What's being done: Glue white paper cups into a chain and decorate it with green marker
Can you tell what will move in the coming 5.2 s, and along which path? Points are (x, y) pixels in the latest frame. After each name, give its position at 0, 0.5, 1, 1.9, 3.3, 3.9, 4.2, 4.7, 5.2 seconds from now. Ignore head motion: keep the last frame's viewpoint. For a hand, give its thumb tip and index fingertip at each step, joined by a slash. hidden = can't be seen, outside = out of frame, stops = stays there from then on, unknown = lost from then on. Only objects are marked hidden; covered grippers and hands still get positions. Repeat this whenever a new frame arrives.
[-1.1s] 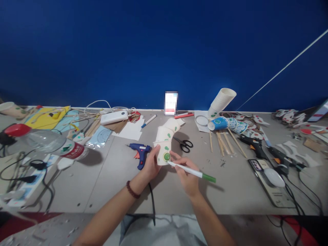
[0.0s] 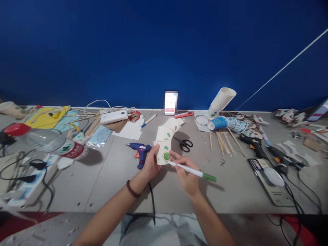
right hand: (174, 164)/(175, 166) (174, 164)/(175, 166) (175, 164)/(175, 165) (176, 164)/(176, 165) (177, 161)/(176, 158) (177, 160)/(176, 158) stops

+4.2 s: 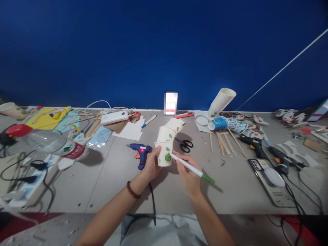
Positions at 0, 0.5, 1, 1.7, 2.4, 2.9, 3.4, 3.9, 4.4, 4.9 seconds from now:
right hand: (177, 161)/(177, 158) (178, 160)/(178, 159) (179, 160)/(178, 160) (179, 161)/(179, 162) (179, 163)/(179, 163) (179, 162)/(179, 163) (179, 163)/(179, 164) (179, 164)/(178, 166) stops

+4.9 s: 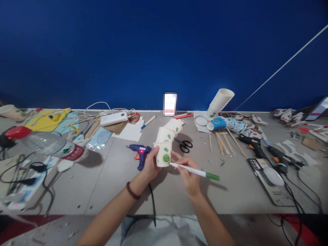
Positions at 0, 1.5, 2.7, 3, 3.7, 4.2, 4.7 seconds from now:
right hand: (176, 164)/(177, 167) (181, 160)/(181, 159) (176, 160)/(174, 158) (175, 161)/(173, 159) (177, 161)/(175, 159) (175, 162)/(172, 160) (177, 160)/(175, 157)

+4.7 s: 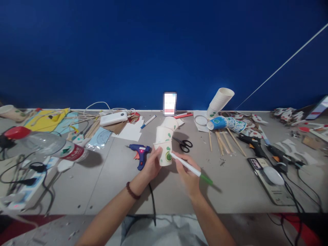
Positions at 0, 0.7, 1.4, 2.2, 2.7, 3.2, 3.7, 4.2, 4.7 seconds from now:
right hand: (177, 160)/(175, 156) (175, 162)/(173, 161) (175, 161)/(173, 161) (175, 161)/(173, 160) (175, 163)/(174, 164) stops

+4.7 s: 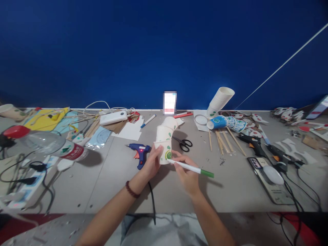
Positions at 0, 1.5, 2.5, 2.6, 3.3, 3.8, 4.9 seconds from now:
chain of white paper cups with green marks: (165, 141) (158, 137) stops

